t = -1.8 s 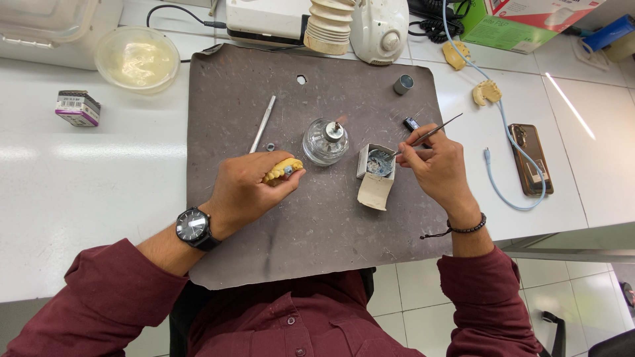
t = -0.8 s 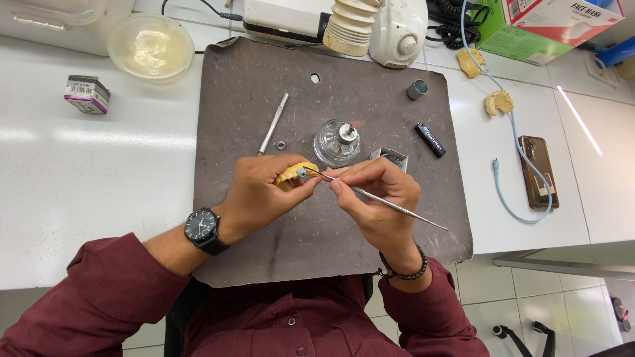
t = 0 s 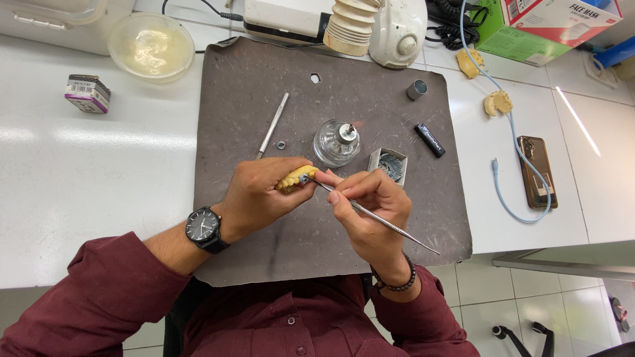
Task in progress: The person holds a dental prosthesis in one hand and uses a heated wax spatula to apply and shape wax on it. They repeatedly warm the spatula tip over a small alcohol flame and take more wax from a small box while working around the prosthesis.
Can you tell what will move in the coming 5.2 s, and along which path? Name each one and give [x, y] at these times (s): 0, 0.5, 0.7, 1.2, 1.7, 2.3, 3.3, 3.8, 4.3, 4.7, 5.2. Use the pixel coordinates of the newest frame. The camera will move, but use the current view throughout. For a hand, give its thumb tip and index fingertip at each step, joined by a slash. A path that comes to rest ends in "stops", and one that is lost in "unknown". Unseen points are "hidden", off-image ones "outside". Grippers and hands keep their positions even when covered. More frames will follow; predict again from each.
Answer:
yellow dental model with blue wax tooth: [297, 177] [296, 177] [297, 177] [298, 177] [298, 178] [297, 177] [288, 168] [285, 165] [286, 168] [287, 169] [292, 180]
metal wax spatula: [374, 215] [374, 215] [373, 216] [372, 215] [372, 217] [422, 216] [454, 116] [434, 115] [431, 118] stops
left hand: [313, 186]/[314, 167] [314, 185]/[313, 165] [313, 185]/[312, 166] [313, 185]/[313, 168] [312, 186]/[312, 171] [315, 185]/[309, 168] [305, 175]/[299, 159] [305, 173]/[298, 155] [304, 175]/[297, 159] [304, 176]/[299, 159] [309, 188]/[305, 173]
right hand: [333, 195]/[345, 197] [331, 196]/[345, 197] [332, 196]/[345, 197] [332, 194]/[345, 197] [333, 197]/[347, 199] [388, 182]/[401, 187] [442, 85]/[450, 93] [416, 88]/[424, 91] [411, 91]/[419, 94] stops

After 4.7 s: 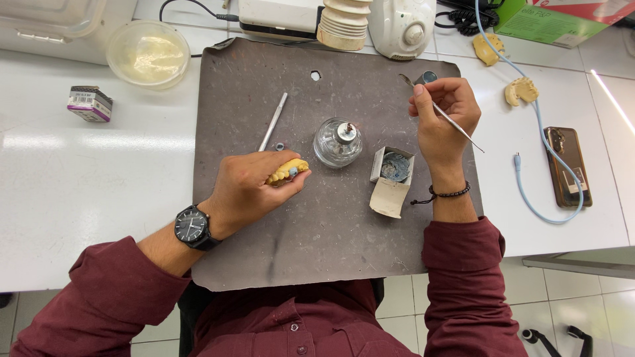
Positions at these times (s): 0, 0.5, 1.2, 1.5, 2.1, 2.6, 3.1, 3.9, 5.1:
yellow dental model with blue wax tooth: [288, 172] [294, 183] [294, 185] [295, 185] [294, 184] [292, 179] [273, 156] [270, 154] [274, 162]
left hand: [306, 178]/[300, 161] [311, 190]/[306, 175] [310, 193]/[305, 179] [310, 193]/[305, 180] [311, 193]/[306, 175] [310, 187]/[305, 171] [299, 164]/[290, 148] [294, 163]/[287, 149] [297, 170]/[291, 152]

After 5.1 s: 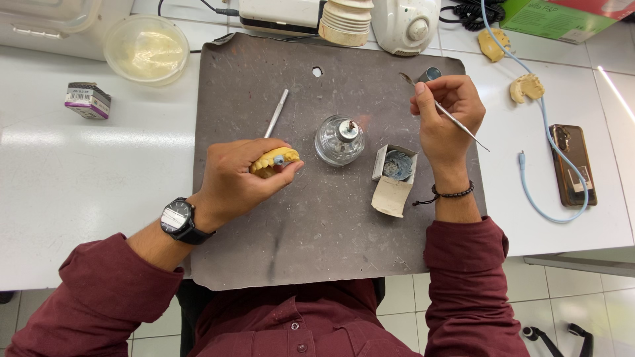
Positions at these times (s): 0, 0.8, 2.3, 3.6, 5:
yellow dental model with blue wax tooth: [275, 160] [275, 162] [294, 190] stops
metal wax spatula: [444, 111] [454, 110] [463, 116] [521, 114] [502, 118]
left hand: [298, 168]/[292, 149] [298, 170]/[292, 151] [313, 197]/[309, 177] stops
right hand: [420, 83]/[430, 85] [428, 80]/[440, 86] [437, 84]/[449, 88] [505, 75]/[514, 84] [486, 80]/[495, 92]

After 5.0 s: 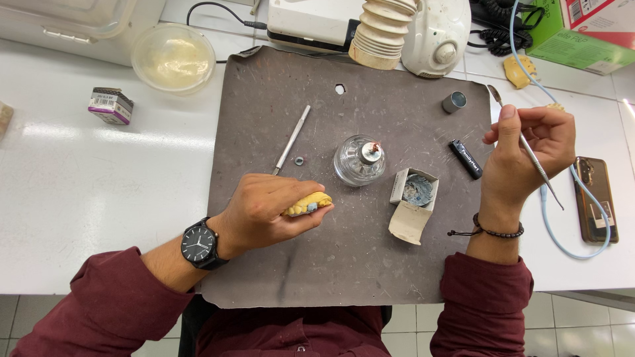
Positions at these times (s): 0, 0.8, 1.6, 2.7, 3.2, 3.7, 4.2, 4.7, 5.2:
yellow dental model with blue wax tooth: [309, 204] [310, 205] [317, 230] [295, 172] [301, 174] [302, 175] [300, 176] [297, 174] [294, 174]
metal wax spatula: [526, 147] [524, 145] [527, 149] [417, 212] [409, 196] [406, 196] [403, 196] [416, 193] [479, 192]
left hand: [326, 213]/[324, 191] [328, 213]/[326, 191] [339, 240]/[334, 211] [317, 184]/[311, 169] [324, 186]/[318, 171] [324, 188]/[319, 172] [323, 189]/[318, 174] [320, 187]/[315, 173] [318, 186]/[313, 172]
right hand: [511, 107]/[520, 120] [508, 107]/[516, 118] [511, 109]/[519, 121] [396, 190]/[405, 186] [393, 179]/[400, 170] [391, 178]/[398, 170] [388, 177]/[396, 170] [402, 178]/[409, 170] [446, 181]/[453, 186]

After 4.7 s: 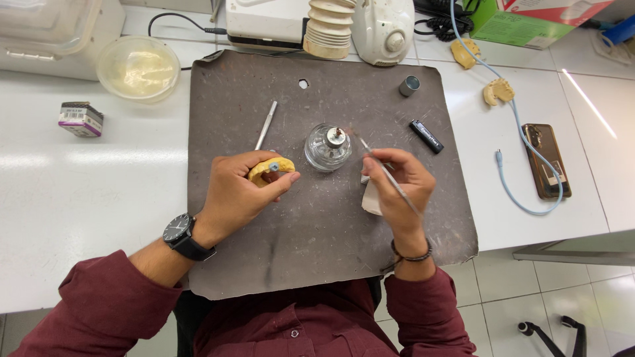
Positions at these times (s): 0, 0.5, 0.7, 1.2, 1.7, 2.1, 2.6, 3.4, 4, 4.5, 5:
yellow dental model with blue wax tooth: [272, 168] [269, 168] [270, 169] [272, 169] [278, 171] [287, 176] stops
metal wax spatula: [386, 174] [444, 166] [434, 167] [433, 164] [406, 182] [362, 196] [359, 199] [389, 185] [378, 178] [377, 178] [455, 161]
left hand: [295, 177]/[289, 165] [293, 176]/[287, 164] [293, 177]/[287, 165] [296, 179]/[289, 164] [300, 179]/[298, 174] [307, 186]/[310, 182] [308, 185]/[310, 181] [309, 185]/[309, 180] stops
right hand: [371, 161]/[378, 153] [413, 160]/[421, 164] [409, 159]/[416, 163] [405, 157]/[416, 163] [382, 178]/[383, 173] [330, 177]/[342, 185] [325, 180]/[336, 187] [365, 161]/[374, 161] [363, 159]/[369, 157] [362, 159]/[370, 155] [428, 159]/[429, 153]

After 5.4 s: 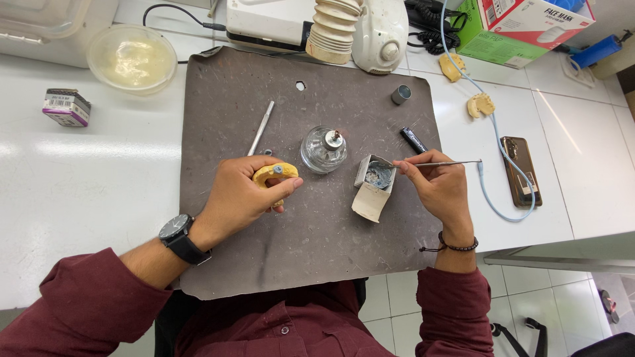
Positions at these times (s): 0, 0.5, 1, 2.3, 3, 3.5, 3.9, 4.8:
metal wax spatula: [427, 165] [432, 162] [361, 205] [352, 210] [386, 188] [377, 177] [376, 176] [429, 180]
right hand: [403, 164]/[405, 162] [410, 162]/[412, 159] [332, 187]/[340, 191] [318, 188]/[329, 195] [365, 163]/[375, 167] [361, 159]/[366, 157] [360, 158]/[365, 157] [405, 174]/[412, 178]

